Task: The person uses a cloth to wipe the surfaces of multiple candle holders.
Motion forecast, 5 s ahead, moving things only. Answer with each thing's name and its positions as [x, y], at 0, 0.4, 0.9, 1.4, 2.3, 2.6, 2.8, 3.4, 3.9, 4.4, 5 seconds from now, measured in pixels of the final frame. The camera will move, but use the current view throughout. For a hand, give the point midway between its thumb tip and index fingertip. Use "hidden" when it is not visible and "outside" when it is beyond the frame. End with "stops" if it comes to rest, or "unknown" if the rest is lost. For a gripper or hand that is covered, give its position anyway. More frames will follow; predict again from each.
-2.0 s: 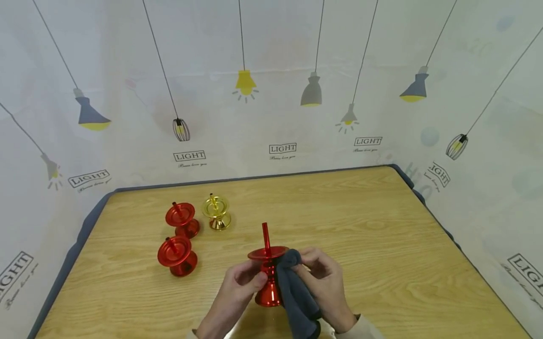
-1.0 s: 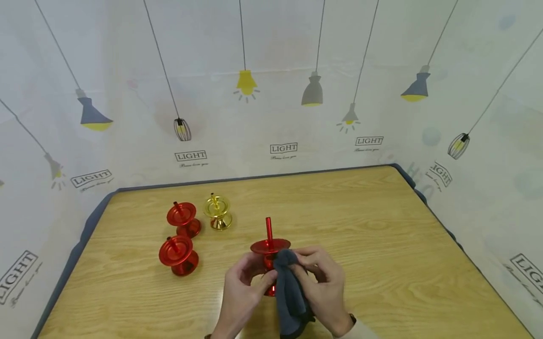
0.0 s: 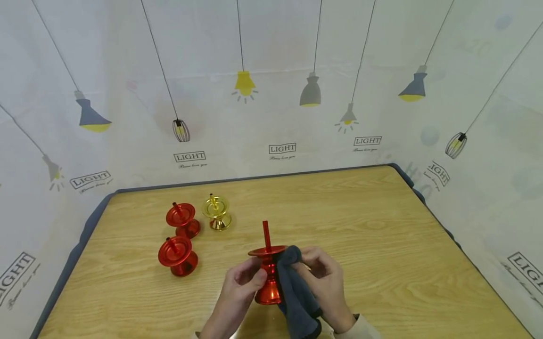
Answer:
red candle holder: [269, 269] [270, 265] [268, 236] [266, 221] [270, 213] stops
gold candle holder: [217, 213] [217, 213] [217, 213] [217, 213] [217, 213] [217, 212] [220, 211] [244, 225] [264, 241] [262, 247] [262, 256]
dark blue-gray cloth: [296, 292] [289, 294] [316, 271] [330, 287] [313, 290] [318, 290] [318, 290] [303, 278] [289, 247] [285, 246] [287, 257]
left hand: [273, 257] [277, 259] [271, 232] [269, 217] [233, 223] [221, 214] [221, 213] [248, 222] [267, 233] [265, 240] [268, 245]
right hand: [293, 258] [291, 261] [327, 249] [343, 261] [325, 266] [330, 267] [330, 266] [311, 244] [294, 217] [281, 218] [280, 223]

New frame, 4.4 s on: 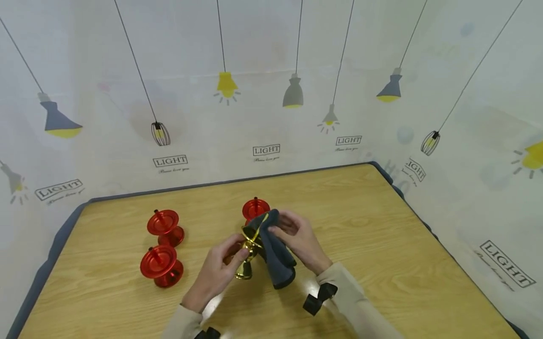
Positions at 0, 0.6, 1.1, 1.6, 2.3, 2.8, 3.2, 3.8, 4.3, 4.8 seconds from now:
gold candle holder: [250, 250] [250, 258] [262, 251] [261, 249] [261, 250] [265, 255] [264, 253] [263, 253] [260, 254] [260, 261]
dark blue-gray cloth: [273, 248] [275, 258] [283, 255] [281, 255] [282, 256] [284, 259] [284, 259] [284, 259] stops
left hand: [253, 242] [256, 247] [269, 248] [265, 247] [269, 248] [268, 245] [270, 251] stops
right hand: [268, 219] [267, 224] [280, 221] [280, 223] [281, 223] [283, 224] [283, 225] stops

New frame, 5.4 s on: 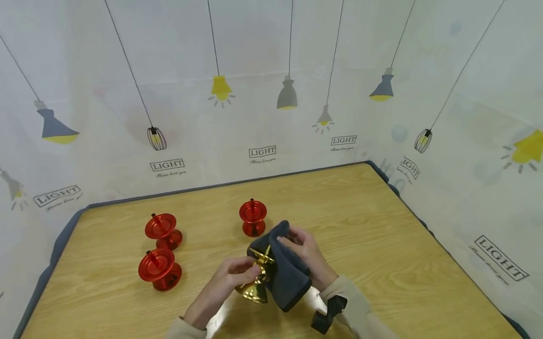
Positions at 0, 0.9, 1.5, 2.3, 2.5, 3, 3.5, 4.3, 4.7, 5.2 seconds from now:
gold candle holder: [259, 270] [259, 256] [262, 259] [255, 257] stops
dark blue-gray cloth: [285, 266] [282, 263] [280, 260] [278, 263] [280, 265] [280, 265] [278, 259] [274, 263] [278, 260] [279, 265]
left hand: [264, 262] [261, 248] [265, 250] [262, 250] [263, 253] [261, 252] [263, 251] [259, 255] stops
right hand: [277, 229] [274, 235] [273, 237] [272, 234] [273, 235] [273, 234] [269, 234] [267, 237] [268, 234] [271, 234]

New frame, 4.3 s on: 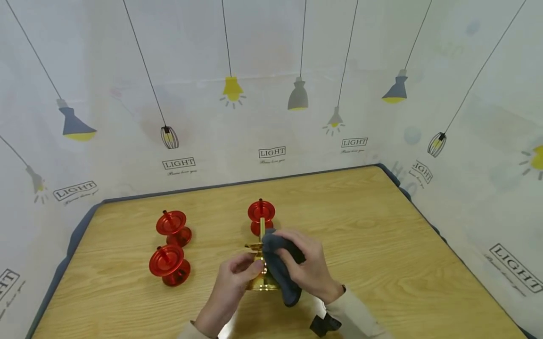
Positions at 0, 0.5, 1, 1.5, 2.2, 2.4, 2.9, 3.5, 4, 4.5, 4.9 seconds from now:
gold candle holder: [261, 261] [263, 258] [265, 260] [265, 259] [264, 262] [266, 260] [270, 261] [268, 261] [265, 261] [269, 263] [251, 251]
dark blue-gray cloth: [282, 264] [285, 260] [287, 265] [287, 267] [287, 268] [287, 261] [291, 266] [291, 268] [291, 271] [290, 267] [294, 261]
left hand: [267, 255] [269, 252] [268, 255] [268, 255] [269, 257] [273, 255] [272, 256] [271, 254] [270, 253] [276, 255] [260, 245]
right hand: [275, 237] [277, 235] [279, 235] [282, 235] [280, 236] [280, 236] [283, 238] [285, 237] [285, 238] [284, 241] [299, 238]

